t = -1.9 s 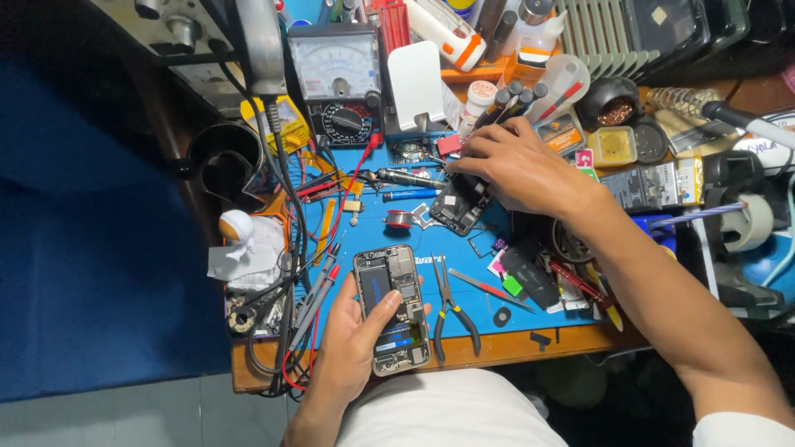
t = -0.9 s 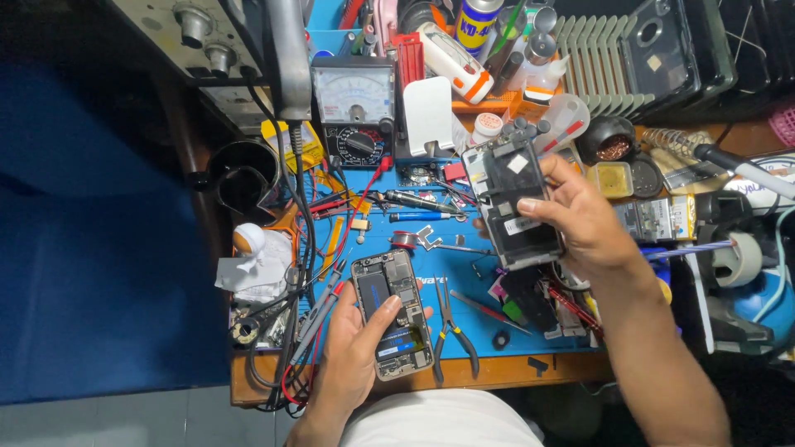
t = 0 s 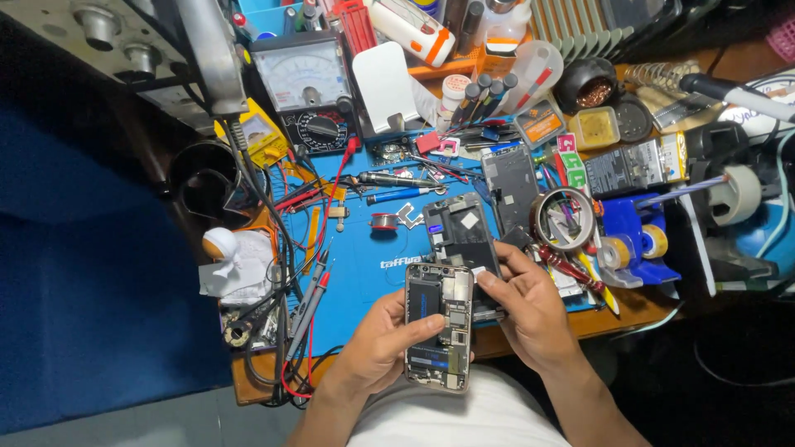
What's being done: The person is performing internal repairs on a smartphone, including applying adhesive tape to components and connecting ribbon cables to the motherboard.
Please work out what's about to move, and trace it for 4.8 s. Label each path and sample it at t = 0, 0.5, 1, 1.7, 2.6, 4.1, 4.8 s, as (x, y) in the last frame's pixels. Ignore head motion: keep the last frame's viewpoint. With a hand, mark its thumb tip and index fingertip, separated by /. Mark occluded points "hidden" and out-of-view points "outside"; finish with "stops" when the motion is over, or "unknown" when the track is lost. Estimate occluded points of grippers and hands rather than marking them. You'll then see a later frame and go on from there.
opened smartphone body with exposed battery: (439, 327) (416, 329) (415, 339) (412, 353) (408, 326) (422, 307) (426, 299)
black phone screen assembly with barcode sticker: (465, 252) (446, 264) (448, 274) (451, 282) (441, 294) (457, 284) (485, 301)
left hand: (442, 322)/(452, 296) (420, 320)/(441, 294) (416, 332)/(436, 296) (411, 346)/(433, 299) (428, 331)/(433, 290) (463, 324)/(434, 274) (436, 291)/(426, 255)
right hand: (484, 275)/(472, 247) (479, 309)/(466, 262) (474, 317)/(470, 272) (481, 316)/(473, 291) (459, 341)/(468, 307) (485, 302)/(484, 242) (497, 317)/(484, 258)

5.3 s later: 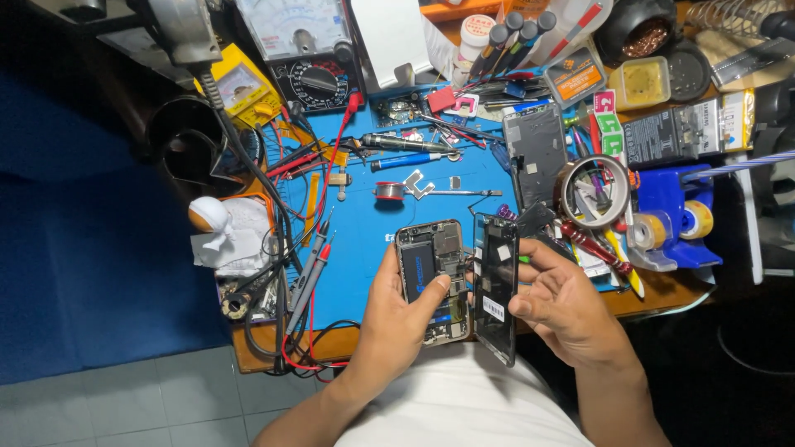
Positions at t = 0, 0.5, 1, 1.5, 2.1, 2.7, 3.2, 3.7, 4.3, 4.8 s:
opened smartphone body with exposed battery: (434, 282) (429, 283) (427, 287) (427, 288) (424, 291) (421, 290) stops
black phone screen assembly with barcode sticker: (496, 288) (491, 290) (500, 292) (491, 299) (488, 304) (485, 303) (476, 305) (470, 304) (466, 303) (459, 303)
left hand: (445, 272)/(433, 237) (440, 284)/(385, 244) (447, 292)/(379, 249) (459, 295)/(393, 241) (443, 279)/(427, 252) (446, 281)/(425, 254) (438, 280)/(423, 260) (433, 278)/(419, 259) stops
right hand: (514, 304)/(506, 246) (507, 315)/(493, 255) (531, 317)/(488, 257) (512, 334)/(489, 264) (506, 336)/(485, 263) (499, 330)/(484, 269) (483, 339)/(484, 274) (475, 338)/(479, 275) (470, 333)/(476, 273) (457, 335)/(470, 268)

